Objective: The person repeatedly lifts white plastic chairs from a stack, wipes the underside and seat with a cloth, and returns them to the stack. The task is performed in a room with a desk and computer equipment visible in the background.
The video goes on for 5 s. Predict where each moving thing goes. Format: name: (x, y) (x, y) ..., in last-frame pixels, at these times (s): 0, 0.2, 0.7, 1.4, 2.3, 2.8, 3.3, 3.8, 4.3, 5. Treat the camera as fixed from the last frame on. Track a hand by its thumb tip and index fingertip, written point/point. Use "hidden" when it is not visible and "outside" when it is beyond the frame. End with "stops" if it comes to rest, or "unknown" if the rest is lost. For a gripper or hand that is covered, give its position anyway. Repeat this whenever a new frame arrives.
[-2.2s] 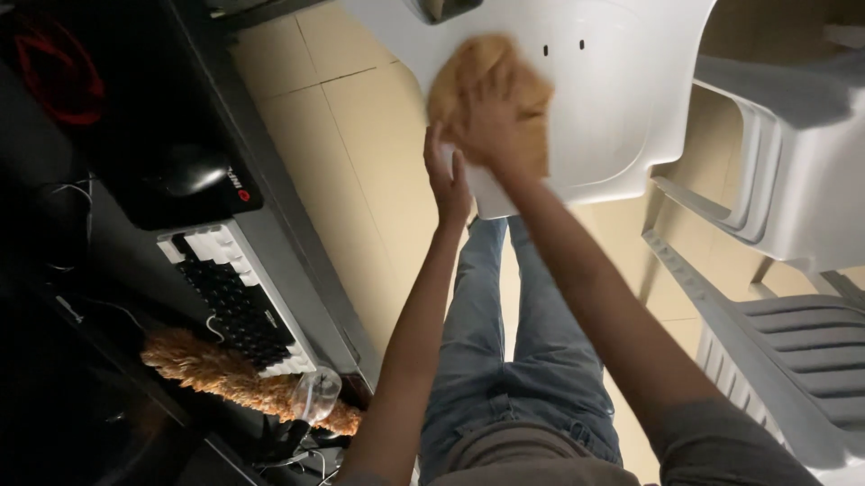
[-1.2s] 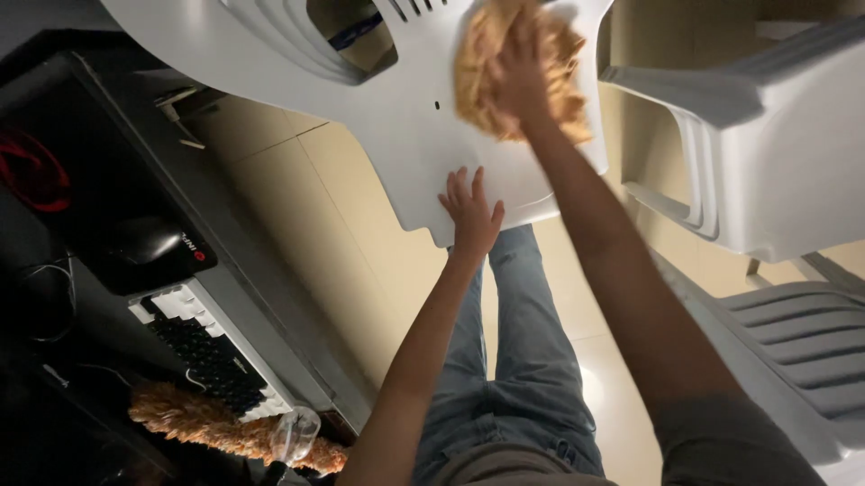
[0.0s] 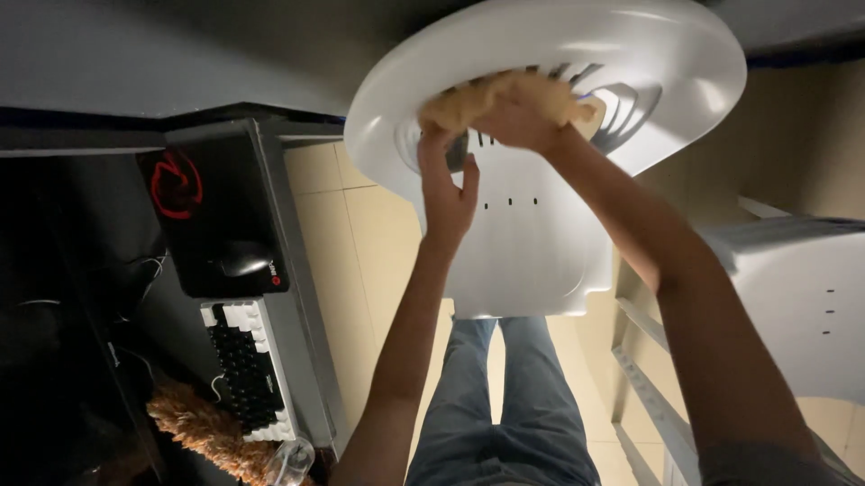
tan cleaning cloth: (511, 103) (502, 133) (504, 155) (569, 77) (614, 176) (509, 213) (428, 279) (246, 344) stops
left hand: (469, 157)/(457, 128) (486, 172)/(469, 152) (515, 211)/(490, 165) (581, 154)/(532, 96) (584, 243)/(577, 208) (498, 270)/(479, 246) (440, 317)/(405, 289) (226, 395)/(177, 401) (253, 377)/(224, 370) (459, 270)/(447, 249)
right hand: (479, 107)/(477, 98) (530, 87)/(503, 91) (499, 179)/(478, 162) (556, 113)/(549, 85) (602, 202)/(610, 180) (492, 245)/(492, 218) (433, 303)/(429, 289) (238, 384)/(232, 367) (272, 350)/(254, 328) (548, 254)/(556, 238)

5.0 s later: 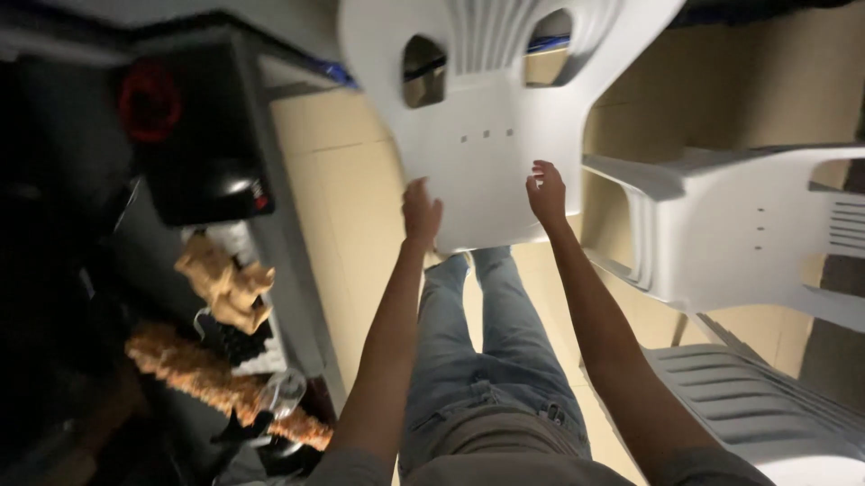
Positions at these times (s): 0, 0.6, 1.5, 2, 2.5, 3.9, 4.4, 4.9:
white plastic chair: (487, 135) (503, 128) (500, 132) (480, 142) (462, 148) (442, 137) (427, 158) (495, 242)
left hand: (440, 200)/(428, 178) (444, 180)/(416, 173) (446, 183)/(412, 179) (427, 191)/(397, 189) (410, 198)/(383, 197) (372, 209)/(346, 199) (338, 242)/(315, 230) (370, 290)/(352, 268)
right hand: (528, 177)/(535, 161) (567, 157)/(594, 142) (562, 161)/(578, 153) (540, 175)/(559, 167) (522, 180)/(533, 172) (527, 177)/(536, 166) (533, 212)/(538, 199) (597, 338)/(590, 308)

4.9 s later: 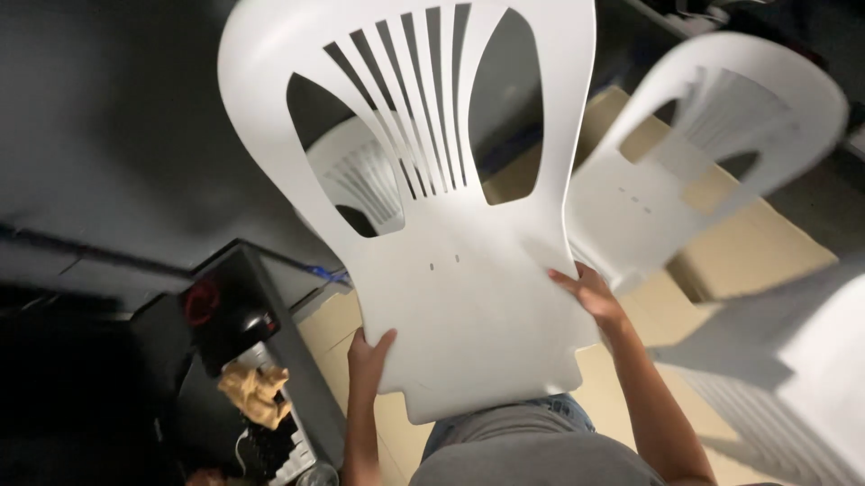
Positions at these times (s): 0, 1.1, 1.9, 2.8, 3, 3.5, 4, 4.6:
white plastic chair: (457, 258) (609, 255) (496, 268) (497, 258) (620, 258) stops
left hand: (392, 332)/(380, 328) (500, 300)/(477, 281) (403, 304)/(388, 290) (429, 289)/(415, 279) (434, 292)/(421, 275) (494, 347)/(489, 331) (410, 380)/(404, 368) outside
right hand: (549, 273)/(550, 264) (696, 311)/(684, 307) (555, 318)/(559, 317) (540, 309)/(553, 314) (528, 302)/(547, 289) (533, 337)/(539, 323) (443, 372)/(442, 349) outside

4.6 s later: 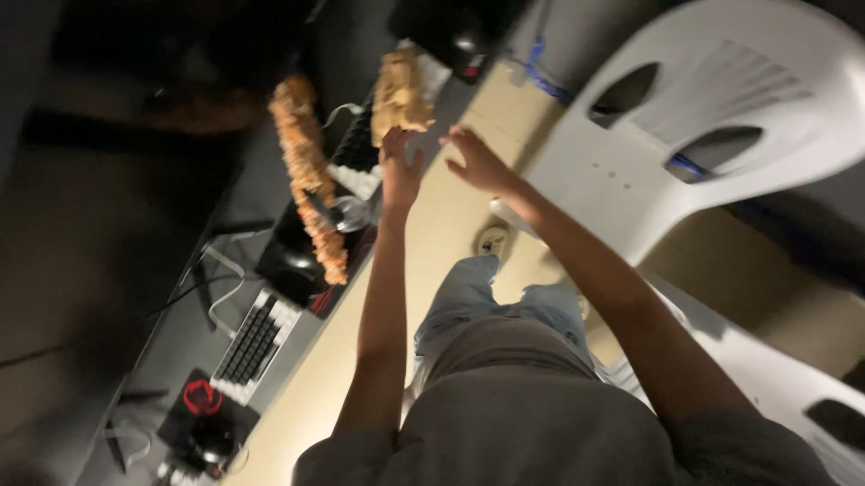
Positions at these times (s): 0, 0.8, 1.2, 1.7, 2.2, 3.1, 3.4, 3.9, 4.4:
tan cleaning cloth: (401, 94) (422, 93) (574, 139) (819, 94) (813, 67) (779, 28) (688, 23) (583, 102) (587, 141)
left hand: (418, 151)/(411, 130) (413, 95)/(403, 85) (566, 102)/(572, 96) (747, 36)/(766, 11) outside outside outside (557, 76)/(569, 73) (543, 130)/(535, 120)
right hand: (447, 162)/(442, 139) (434, 73)/(431, 61) (583, 153)/(595, 135) (853, 110)/outside (752, 57)/(783, 53) (717, 21)/(745, 14) (632, 21)/(655, 5) (546, 105)/(547, 104) (560, 166)/(577, 151)

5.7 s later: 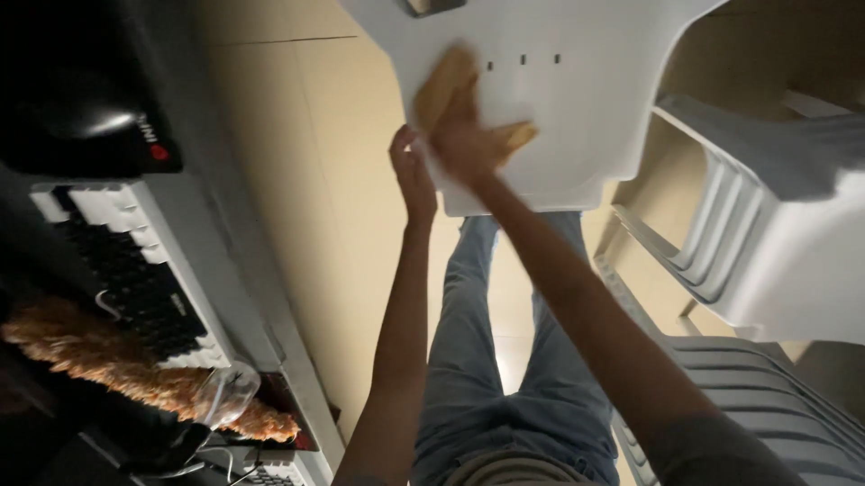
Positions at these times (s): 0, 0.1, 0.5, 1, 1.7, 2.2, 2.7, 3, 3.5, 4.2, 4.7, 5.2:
tan cleaning cloth: (466, 105) (460, 140) (594, 108) (632, 56) outside outside (514, 23) (513, 29) outside (624, 48) (551, 92) (518, 101)
left hand: (417, 147)/(409, 130) (422, 151)/(416, 138) (555, 169)/(545, 137) (553, 180)/(541, 138) (552, 83)/(535, 23) (484, 32)/outside (492, 56)/(462, 26) (510, 70)/(475, 32) outside (661, 97)/(653, 74) (555, 148)/(547, 105) (490, 176)/(475, 147)
right hand: (428, 152)/(429, 121) (431, 179)/(429, 148) (575, 142)/(577, 128) (608, 85)/(617, 68) (640, 66)/(639, 54) outside (523, 54)/(517, 55) (548, 54)/(551, 49) outside (640, 77)/(640, 57) (537, 142)/(549, 102) (487, 129)/(493, 101)

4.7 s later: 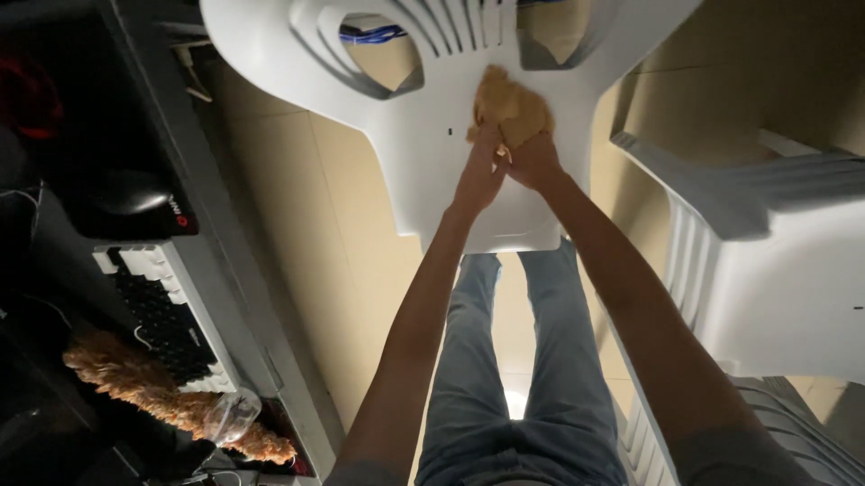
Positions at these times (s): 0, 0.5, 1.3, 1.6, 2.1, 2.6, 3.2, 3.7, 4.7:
tan cleaning cloth: (510, 111) (487, 123) (500, 176) (484, 108) (477, 205) (243, 235) (164, 260) stops
white plastic chair: (477, 127) (477, 127) (477, 127) (477, 127) (477, 127) (477, 127) (477, 127) (477, 127) (482, 83)
left hand: (505, 156)/(492, 118) (448, 186)/(431, 160) (438, 201)/(434, 182) (433, 207)/(422, 184) (440, 237)/(428, 218) (221, 304)/(194, 286) (213, 310)/(190, 298) (425, 192)/(404, 168) (419, 152)/(393, 158)
right hand: (492, 154)/(497, 117) (452, 148)/(456, 123) (489, 214)/(475, 190) (457, 142)/(458, 109) (473, 228)/(459, 209) (201, 297)/(175, 260) (206, 300)/(140, 285) (492, 174)/(496, 147) (563, 118)/(582, 117)

